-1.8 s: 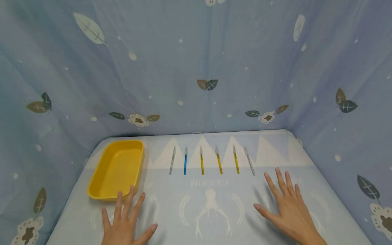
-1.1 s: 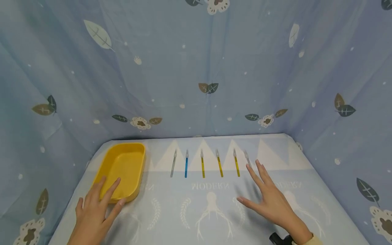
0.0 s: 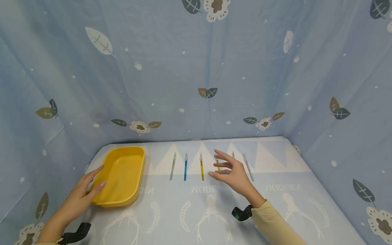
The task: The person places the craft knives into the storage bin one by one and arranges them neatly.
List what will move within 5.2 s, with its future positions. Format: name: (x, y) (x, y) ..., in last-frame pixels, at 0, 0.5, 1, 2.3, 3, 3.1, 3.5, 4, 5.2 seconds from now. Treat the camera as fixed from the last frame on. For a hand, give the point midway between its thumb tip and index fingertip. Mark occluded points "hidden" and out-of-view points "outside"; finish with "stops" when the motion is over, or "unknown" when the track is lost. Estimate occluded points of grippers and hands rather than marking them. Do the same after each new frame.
silver craft knife: (173, 167) (173, 167) (173, 167) (173, 167) (173, 169) (173, 168) (173, 168) (173, 167) (161, 161)
right hand: (211, 162) (194, 158) (178, 157) (168, 165) (169, 165) (170, 165) (170, 165) (170, 164) (155, 158)

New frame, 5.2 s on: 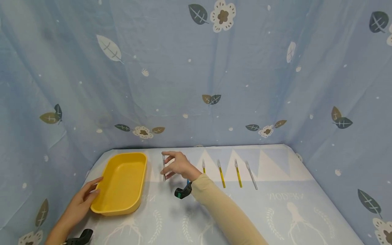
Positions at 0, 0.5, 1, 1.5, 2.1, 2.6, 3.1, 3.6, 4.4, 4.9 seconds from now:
silver craft knife: (164, 167) (143, 164) (126, 168) (122, 171) (118, 175) (119, 176) (117, 181) stops
right hand: (158, 164) (138, 161) (121, 164) (117, 165) (113, 171) (114, 173) (116, 175) (117, 174) (117, 164) (126, 163)

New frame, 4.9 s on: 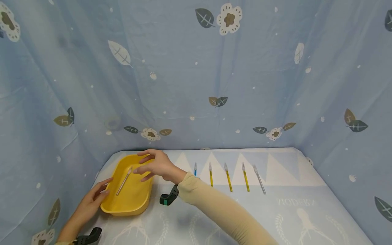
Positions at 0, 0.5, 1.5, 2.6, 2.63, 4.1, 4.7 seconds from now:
right hand: (133, 164) (148, 165) (181, 171) (191, 172) stops

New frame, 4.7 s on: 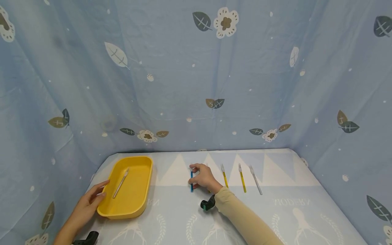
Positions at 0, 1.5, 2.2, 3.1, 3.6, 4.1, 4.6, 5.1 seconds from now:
blue craft knife: (192, 179) (193, 178) (190, 175) (181, 170) (175, 166) (165, 166) (157, 167) (149, 169)
right hand: (187, 175) (188, 175) (186, 171) (177, 165) (171, 162) (161, 162) (152, 161) (144, 163)

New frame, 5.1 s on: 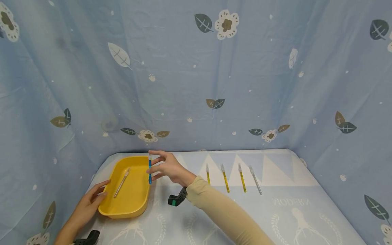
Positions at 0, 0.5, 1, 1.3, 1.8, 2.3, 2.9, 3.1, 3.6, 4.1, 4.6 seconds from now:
blue craft knife: (150, 168) (141, 168) (135, 170) (131, 171) (127, 174) (126, 179) (126, 181) stops
right hand: (146, 162) (137, 162) (132, 164) (128, 166) (125, 168) (124, 173) (124, 175) (124, 176) (122, 177) (124, 174) (123, 171)

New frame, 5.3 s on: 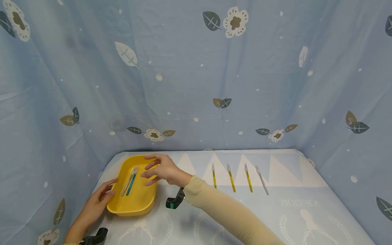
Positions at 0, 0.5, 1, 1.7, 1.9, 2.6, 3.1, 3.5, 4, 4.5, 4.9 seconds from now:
right hand: (140, 168) (145, 171) (158, 171) (179, 167) (182, 166) (202, 159) (210, 161) (213, 165) (212, 170) (211, 173) (211, 174)

